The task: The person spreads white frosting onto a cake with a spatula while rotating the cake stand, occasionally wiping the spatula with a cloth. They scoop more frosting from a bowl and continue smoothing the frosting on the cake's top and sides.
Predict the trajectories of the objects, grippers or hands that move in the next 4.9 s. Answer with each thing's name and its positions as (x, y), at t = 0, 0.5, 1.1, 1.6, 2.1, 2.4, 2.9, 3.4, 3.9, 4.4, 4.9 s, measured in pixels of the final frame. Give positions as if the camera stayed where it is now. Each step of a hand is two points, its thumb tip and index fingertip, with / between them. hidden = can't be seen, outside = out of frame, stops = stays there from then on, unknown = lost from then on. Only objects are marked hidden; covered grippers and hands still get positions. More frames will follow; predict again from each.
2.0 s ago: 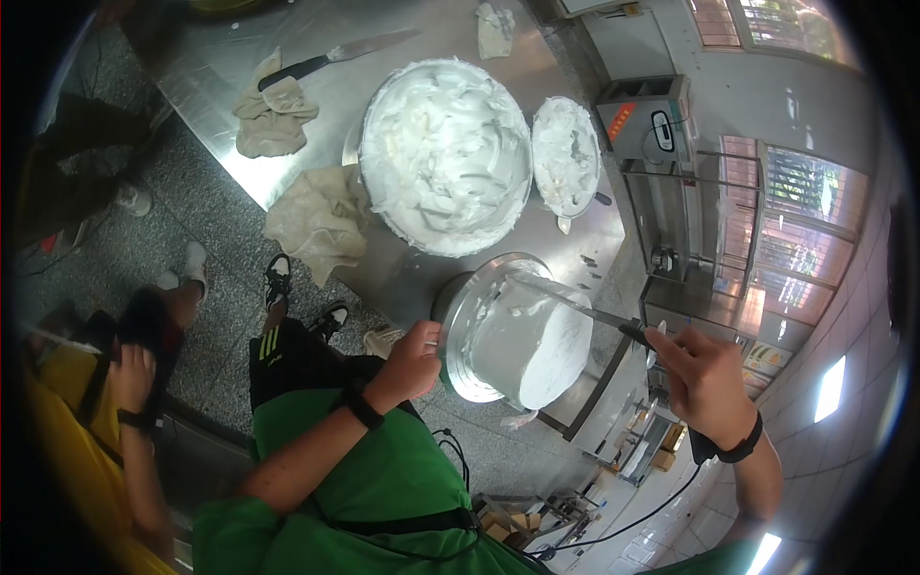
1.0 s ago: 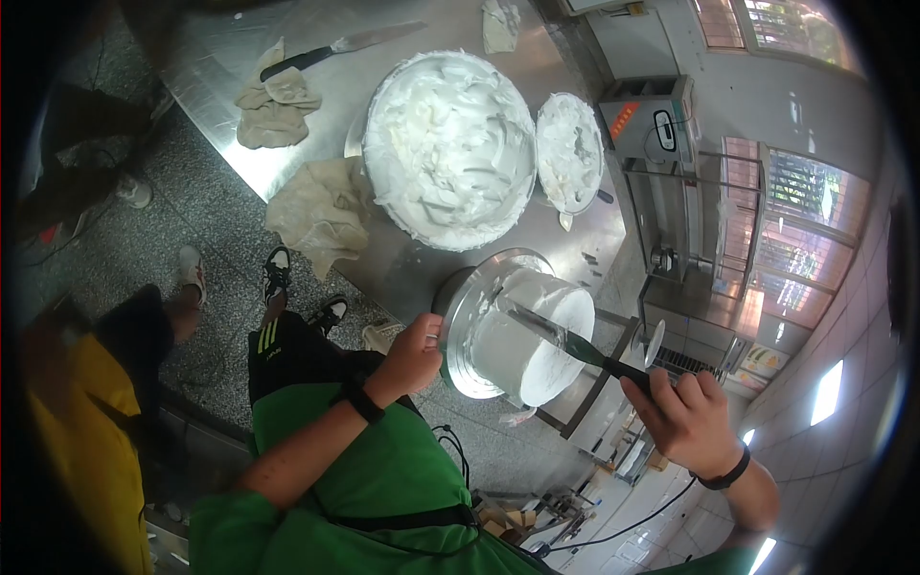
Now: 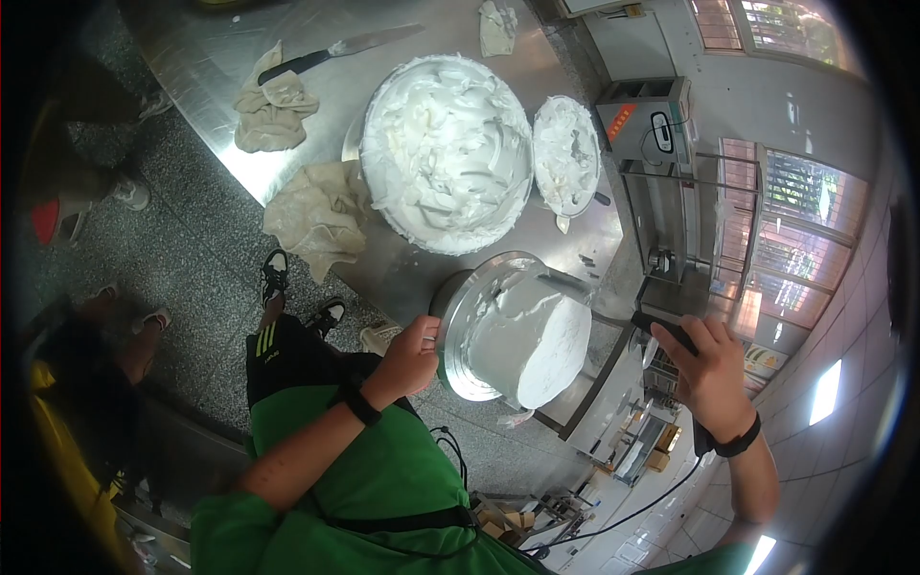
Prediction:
black-handled icing spatula: (618, 310) (640, 294) (647, 334) (618, 419) (593, 447) (592, 451) (599, 471) (597, 476) (594, 477) (587, 491) (582, 495)
left hand: (434, 354)/(442, 325) (434, 357)/(442, 337) (420, 365)/(425, 347) (432, 362)/(441, 347) (421, 363)/(434, 347) (411, 366)/(418, 357) (369, 411)/(346, 411) (315, 389)/(316, 398) (315, 382)/(314, 386) (310, 379)/(308, 385) (313, 386)/(314, 390)
right hand: (684, 362)/(661, 328) (700, 344)/(693, 319) (697, 388)/(694, 360) (650, 481)/(658, 456) (610, 510)/(629, 487) (602, 513)/(623, 493) (596, 516)/(618, 503) (584, 519)/(605, 505) (572, 520)/(597, 507) (568, 526)/(591, 512) (566, 529)/(589, 516)

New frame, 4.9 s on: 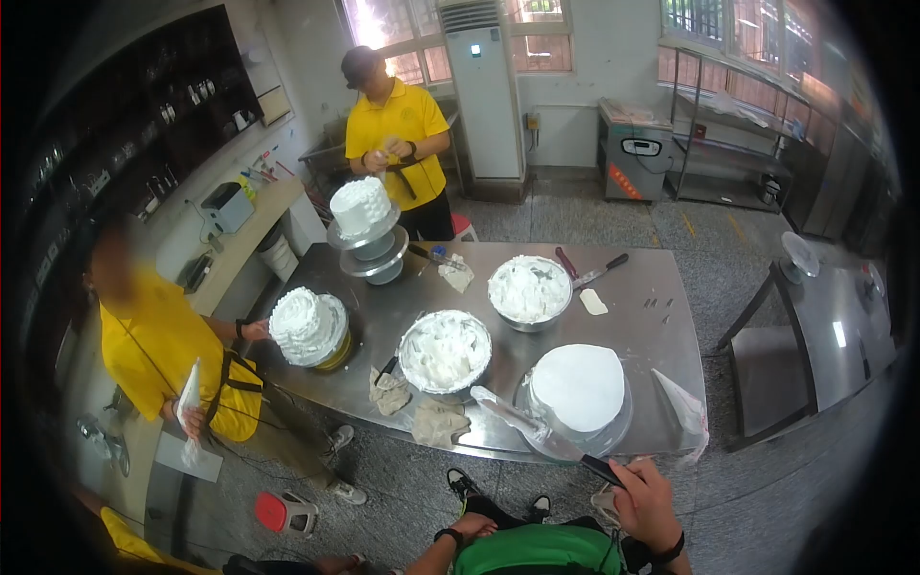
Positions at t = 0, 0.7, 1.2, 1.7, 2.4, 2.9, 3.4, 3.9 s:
black-handled icing spatula: (555, 446) (587, 407) (535, 406) (522, 401) (520, 381) (511, 398) (508, 381) (498, 386)
left hand: (494, 521)/(498, 526) (500, 514)/(505, 518) (537, 466)/(539, 456) (540, 458)/(541, 444) (535, 456)/(536, 445) stops
right hand: (616, 494)/(613, 467) (654, 440)/(637, 417) (601, 411)/(555, 400) (576, 389)/(535, 388) (570, 377)/(529, 372) (555, 380)/(515, 383) (545, 367)/(516, 366) (537, 372)/(500, 369)

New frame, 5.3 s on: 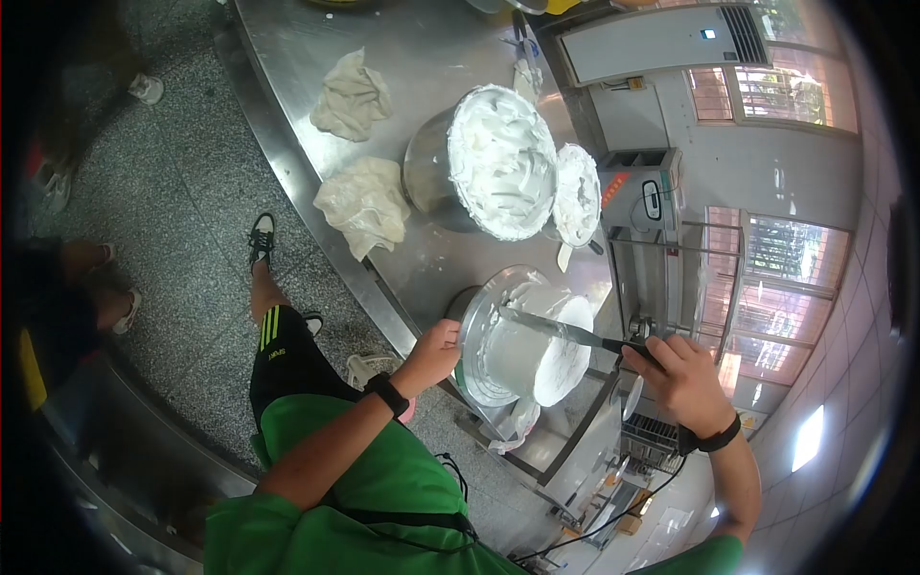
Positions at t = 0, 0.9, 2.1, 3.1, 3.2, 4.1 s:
black-handled icing spatula: (582, 336) (593, 306) (501, 259) (496, 387) (513, 387) (437, 336)
left hand: (455, 350)/(464, 330) (454, 354)/(465, 334) (326, 379)/(332, 370) (321, 389)/(329, 386) (316, 390)/(324, 387) (355, 244)/(350, 247)
right hand: (651, 375)/(633, 350) (667, 350)/(642, 318) (467, 347)/(497, 313) (506, 454)/(488, 442) (516, 452)/(498, 443) (446, 404)/(435, 399)

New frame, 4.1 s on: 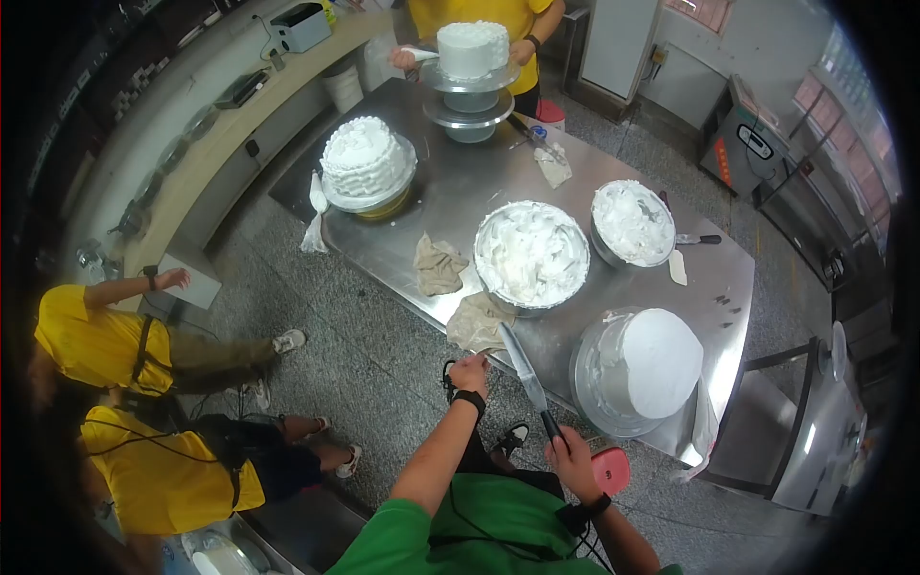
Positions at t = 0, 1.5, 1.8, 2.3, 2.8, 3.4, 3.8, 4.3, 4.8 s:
black-handled icing spatula: (535, 391) (493, 359) (511, 391) (577, 463) (598, 476) (614, 474) (611, 469) (601, 464) (625, 458)
beige wiping cloth: (479, 322) (481, 325) (480, 324) (504, 335) (526, 340) (525, 340) (535, 338) stops
left hand: (483, 354)/(480, 358) (487, 340)/(485, 336) (483, 332)/(478, 327) (517, 349)/(514, 350) (523, 341)/(517, 330) (509, 346)/(502, 342) (519, 349)/(518, 342) (470, 402)/(473, 419) (528, 398)/(525, 420)
right hand: (557, 439)/(550, 437) (513, 393)/(504, 393) (536, 426)/(529, 432) (611, 506)/(598, 501) (624, 524)/(612, 515) (641, 522)/(628, 511) (634, 517)/(620, 505) (631, 511)/(622, 499) (684, 497)/(680, 475)

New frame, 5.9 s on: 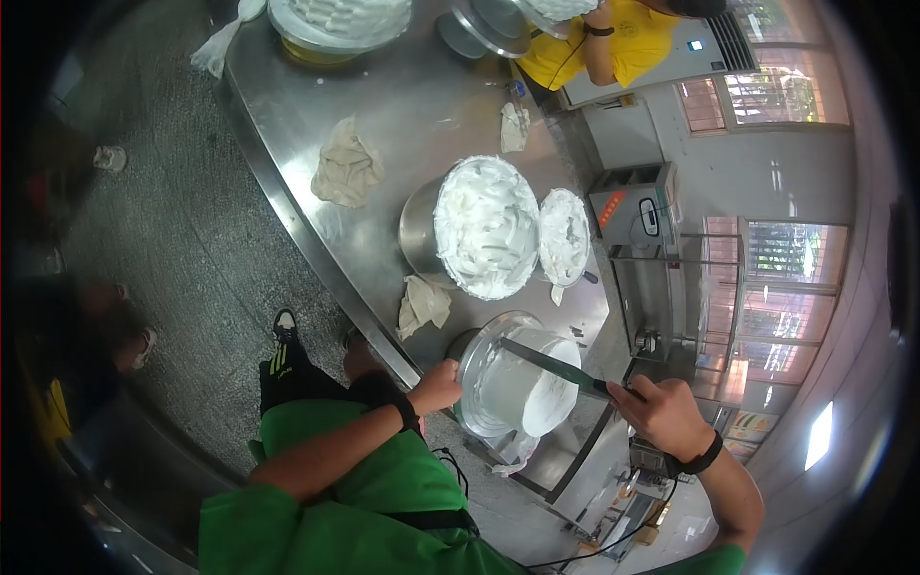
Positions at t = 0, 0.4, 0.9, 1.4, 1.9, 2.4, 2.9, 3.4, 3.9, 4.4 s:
black-handled icing spatula: (572, 374) (565, 367) (566, 365) (570, 353) (585, 340) (595, 331) (595, 332) (601, 361) (478, 316) (459, 370)
left hand: (452, 385)/(461, 381) (460, 379)/(462, 371) (458, 380)/(459, 372) (457, 378)/(459, 370) (459, 378)/(463, 369) (448, 387)/(449, 386) (455, 381)/(455, 383) (448, 402)/(442, 404) (420, 400)/(418, 402) (393, 400)/(396, 404)
right hand: (624, 407)/(616, 389) (617, 394)/(607, 376) (614, 389)/(605, 373) (616, 380)/(610, 363) (628, 363)/(625, 346) (645, 367)/(644, 340) (647, 362)/(645, 350) (650, 410)/(640, 397) (460, 402)/(486, 369) (450, 447)/(470, 418)

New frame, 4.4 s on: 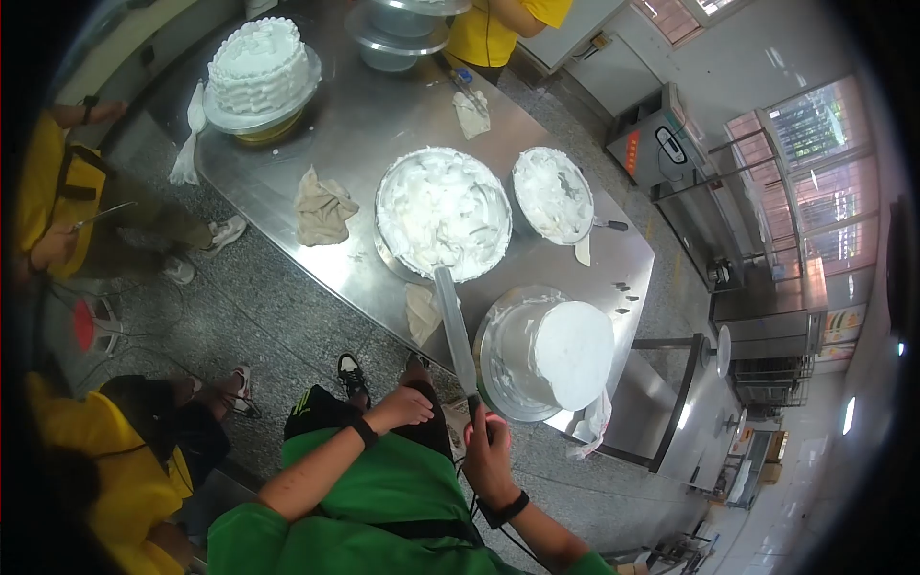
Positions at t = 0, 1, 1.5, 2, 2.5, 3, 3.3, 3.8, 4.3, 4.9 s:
black-handled icing spatula: (463, 359) (573, 391) (531, 367) (526, 349) (534, 318) (540, 305) (552, 293) (549, 322) (553, 330) (557, 379)
metal turntable with smooth frosted cake: (545, 354) (531, 362) (522, 366) (523, 361) stops
left hand: (423, 405)/(429, 409) (480, 396)/(484, 396) (474, 395)/(477, 373) (476, 395)/(478, 372) (476, 392)/(480, 373) (477, 394)/(482, 379) (478, 397)/(483, 382) (486, 402)/(493, 397) (485, 402)/(491, 391) (480, 398)/(492, 389)
right hand: (476, 440)/(482, 405) (658, 437)/(633, 410) (619, 384)/(579, 362) (604, 353)/(567, 338) (606, 309)/(576, 301) (610, 297)/(585, 290) (617, 292)/(596, 281) (615, 337)/(603, 321) (609, 340)/(605, 327) (621, 408)/(605, 386)

